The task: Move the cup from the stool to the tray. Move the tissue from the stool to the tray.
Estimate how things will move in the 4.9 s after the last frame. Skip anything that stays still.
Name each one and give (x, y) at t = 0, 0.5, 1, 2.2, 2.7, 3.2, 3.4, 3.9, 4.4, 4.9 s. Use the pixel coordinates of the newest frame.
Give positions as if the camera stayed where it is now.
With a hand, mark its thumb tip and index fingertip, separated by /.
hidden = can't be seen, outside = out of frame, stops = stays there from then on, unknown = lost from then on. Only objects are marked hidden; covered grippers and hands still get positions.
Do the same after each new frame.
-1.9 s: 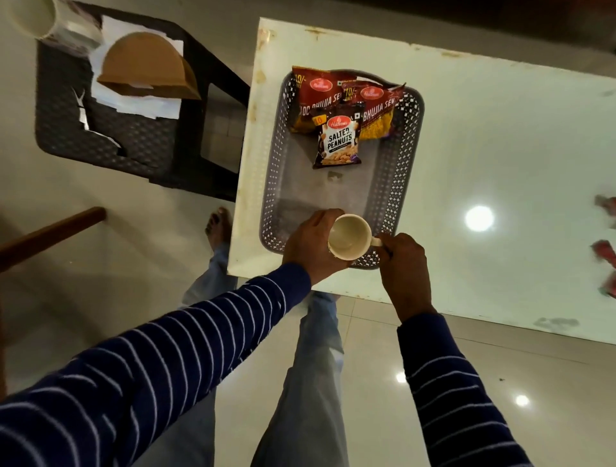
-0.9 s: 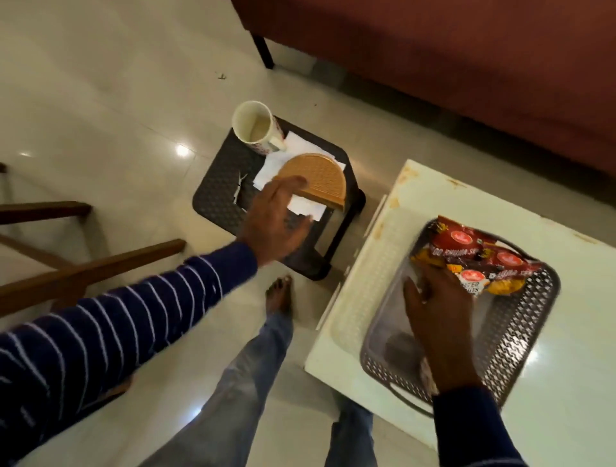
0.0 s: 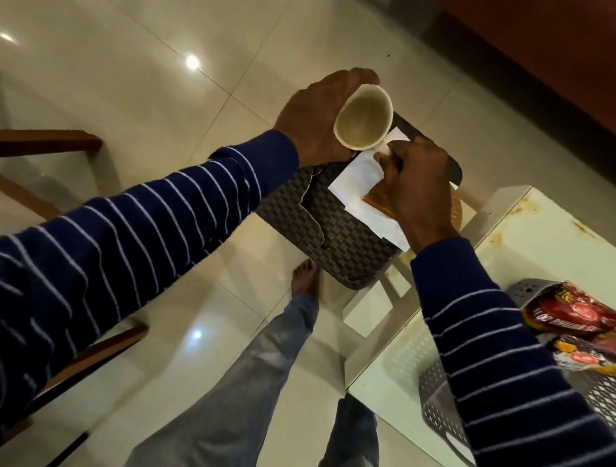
floral mug: (364, 118) (464, 272) (503, 438) (460, 411) stops
brown semicircular napkin holder: (379, 198) (379, 198) (379, 198) (379, 198) (408, 196) (412, 194) (414, 196) (478, 306) (536, 398) (524, 394)
left hand: (367, 151)/(372, 78) (480, 328)/(486, 252) outside/(522, 421) (473, 452)/(474, 370) (383, 184)/(355, 168) (380, 185)/(370, 182) (377, 189)/(366, 186) (443, 321)/(428, 303) (508, 407)/(529, 373) (489, 393)/(514, 365)
right hand: (382, 150)/(388, 150) (517, 331)/(518, 313) outside (527, 432)/(536, 411) (473, 257)/(457, 260) (453, 213)/(436, 215) (457, 218)/(435, 222) (517, 365)/(538, 325) (559, 442)/(596, 423) (557, 434)/(568, 409)

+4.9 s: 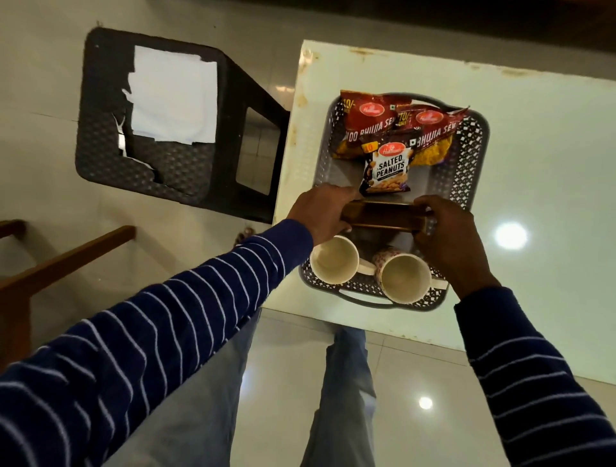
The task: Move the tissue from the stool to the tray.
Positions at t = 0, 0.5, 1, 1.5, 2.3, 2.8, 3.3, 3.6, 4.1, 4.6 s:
stack of white tissues: (173, 96) (173, 96) (173, 96) (185, 93) (188, 120) (272, 173) (376, 238) (388, 227) (387, 217) (387, 215)
left hand: (351, 230)/(358, 194) (339, 218)/(347, 186) (166, 118)/(145, 98) (145, 93)/(127, 89) (153, 129)/(151, 101) (229, 165)/(214, 149) (331, 230)/(326, 224) (343, 219)/(334, 216) (353, 209)/(343, 220) (312, 261)/(305, 266)
right hand: (420, 233)/(414, 204) (417, 230)/(424, 194) (260, 146)/(264, 115) (179, 136)/(184, 103) (183, 94)/(226, 77) (297, 175)/(285, 165) (425, 237)/(402, 230) (429, 228)/(421, 221) (430, 216)/(419, 214) (509, 197)/(500, 188)

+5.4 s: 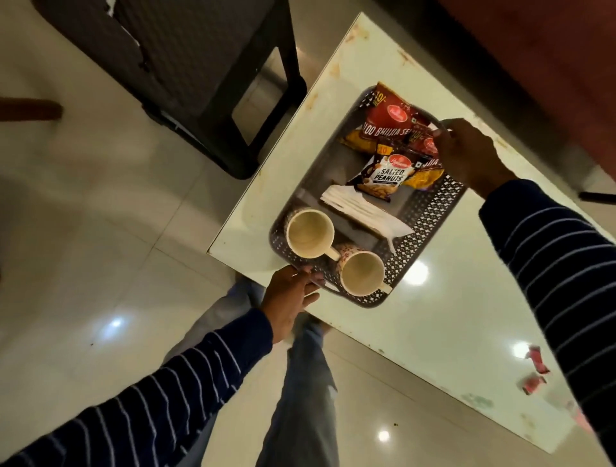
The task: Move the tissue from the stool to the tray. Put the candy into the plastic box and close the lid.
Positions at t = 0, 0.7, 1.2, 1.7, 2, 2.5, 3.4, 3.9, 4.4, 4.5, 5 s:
floral mug: (361, 272) (474, 350) (493, 349) stops
floral mug: (309, 232) (431, 315) (462, 320) stops
brown semicircular napkin holder: (358, 225) (468, 305) (495, 310) stops
stack of white tissues: (367, 213) (476, 293) (504, 300) (499, 297) stops
grey perforated plastic tray: (372, 198) (478, 279) (502, 284) stops
clear plastic box: (578, 401) (578, 401) (578, 401) (578, 401) (578, 401) (578, 401) (578, 401) (576, 411) (560, 414) (565, 415) (548, 391)
pink box lid: (597, 412) (597, 412) (597, 412) (597, 412) (597, 412) (597, 412) (597, 412) outside outside outside outside
left hand: (315, 273)/(321, 269) (440, 354)/(439, 351) (465, 351)/(466, 347) (463, 350)/(464, 345) (470, 360)/(464, 369) (548, 432)/(533, 415) (574, 431)/(578, 393) (589, 451)/(604, 397) (585, 459)/(592, 404) (584, 458)/(593, 403) (572, 434)/(570, 379)
right hand: (437, 130)/(439, 129) (553, 216)/(538, 224) (584, 241)/(569, 241) outside outside outside (588, 415)/outside (593, 438)/outside (609, 452)/outside outside (584, 425)/(590, 410)

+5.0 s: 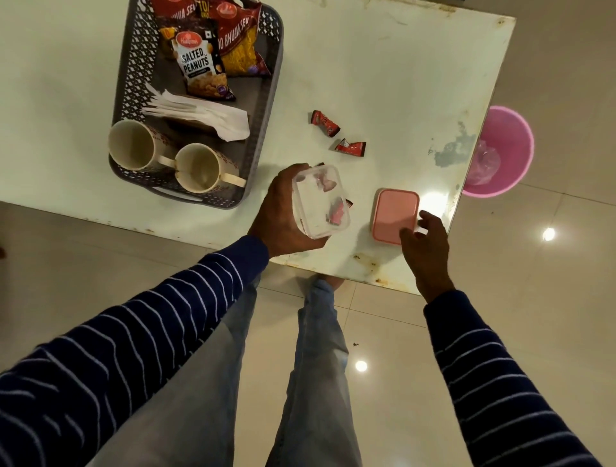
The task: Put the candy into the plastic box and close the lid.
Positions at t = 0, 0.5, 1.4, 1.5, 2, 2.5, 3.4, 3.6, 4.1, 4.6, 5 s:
clear plastic box: (320, 201) (304, 189) (299, 192) (298, 192) (313, 189) (318, 179) (314, 176) (314, 178) (315, 175) (331, 168) (336, 164)
pink box lid: (396, 216) (373, 206) (373, 206) (373, 206) (373, 206) (373, 206) (373, 206) (373, 206) (373, 206) (388, 204) (386, 193)
red wrapped candy: (339, 212) (334, 219) (269, 169) stops
red wrapped candy: (324, 180) (324, 180) (324, 180) (325, 178) (346, 178) (307, 165) stops
red wrapped candy: (350, 147) (350, 147) (350, 147) (350, 147) (350, 147) (348, 147) (286, 151) stops
red wrapped candy: (324, 123) (324, 123) (324, 123) (324, 123) (324, 123) (324, 123) (324, 123) (325, 123) (345, 135) (329, 161) (329, 161)
left hand: (334, 234)/(307, 169) (319, 219)/(285, 159) (306, 219)/(282, 163) (305, 219)/(282, 164) (319, 215)/(298, 157) (324, 207)/(303, 146) (318, 203)/(299, 144) (318, 205)/(300, 146) (319, 201)/(302, 142) (334, 198)/(318, 137) (337, 195)/(321, 133)
right hand: (406, 232)/(422, 214) (335, 220)/(336, 210) (338, 179)/(343, 166) (326, 188)/(329, 167) (339, 184)/(338, 173) (354, 158)/(357, 134) (340, 123)/(343, 113) (331, 137)/(329, 115) (342, 138)/(349, 133) (363, 211)/(411, 197) (370, 203)/(401, 181)

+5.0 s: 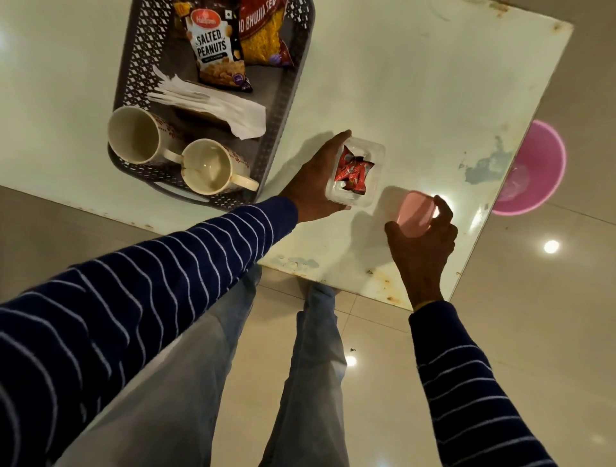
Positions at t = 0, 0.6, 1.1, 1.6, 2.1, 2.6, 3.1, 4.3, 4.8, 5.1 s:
clear plastic box: (356, 171) (340, 173) (347, 176) (351, 178) stops
pink box lid: (416, 214) (369, 171) (350, 166) (350, 171) (349, 179) (351, 178) (349, 178) (352, 173) (351, 178) (346, 175)
left hand: (357, 207)/(345, 137) (357, 205)/(344, 139) (356, 207)/(350, 136) (349, 215)/(354, 132) (346, 221)/(354, 140) (341, 219)/(355, 140) (336, 222)/(354, 143) (341, 218)/(357, 140) (331, 190)/(322, 171) (329, 187)/(325, 191)
right hand: (393, 220)/(428, 198) (369, 180)/(410, 156) (358, 178)/(395, 155) (376, 198)/(366, 195) (367, 206)/(377, 186) (365, 200)/(376, 189) (379, 163)/(378, 160) (362, 205)/(369, 197) (360, 209)/(366, 203) (359, 207)/(364, 204)

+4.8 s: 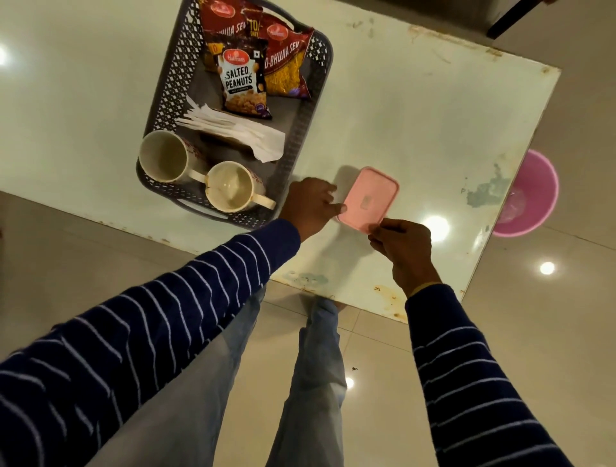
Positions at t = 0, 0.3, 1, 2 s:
left hand: (343, 210)/(334, 192) (341, 207)/(337, 211) (341, 208)/(336, 215) (342, 196)/(339, 204)
right hand: (370, 228)/(375, 223) (369, 226)/(374, 224) (372, 170)/(368, 167) (389, 172)/(385, 168)

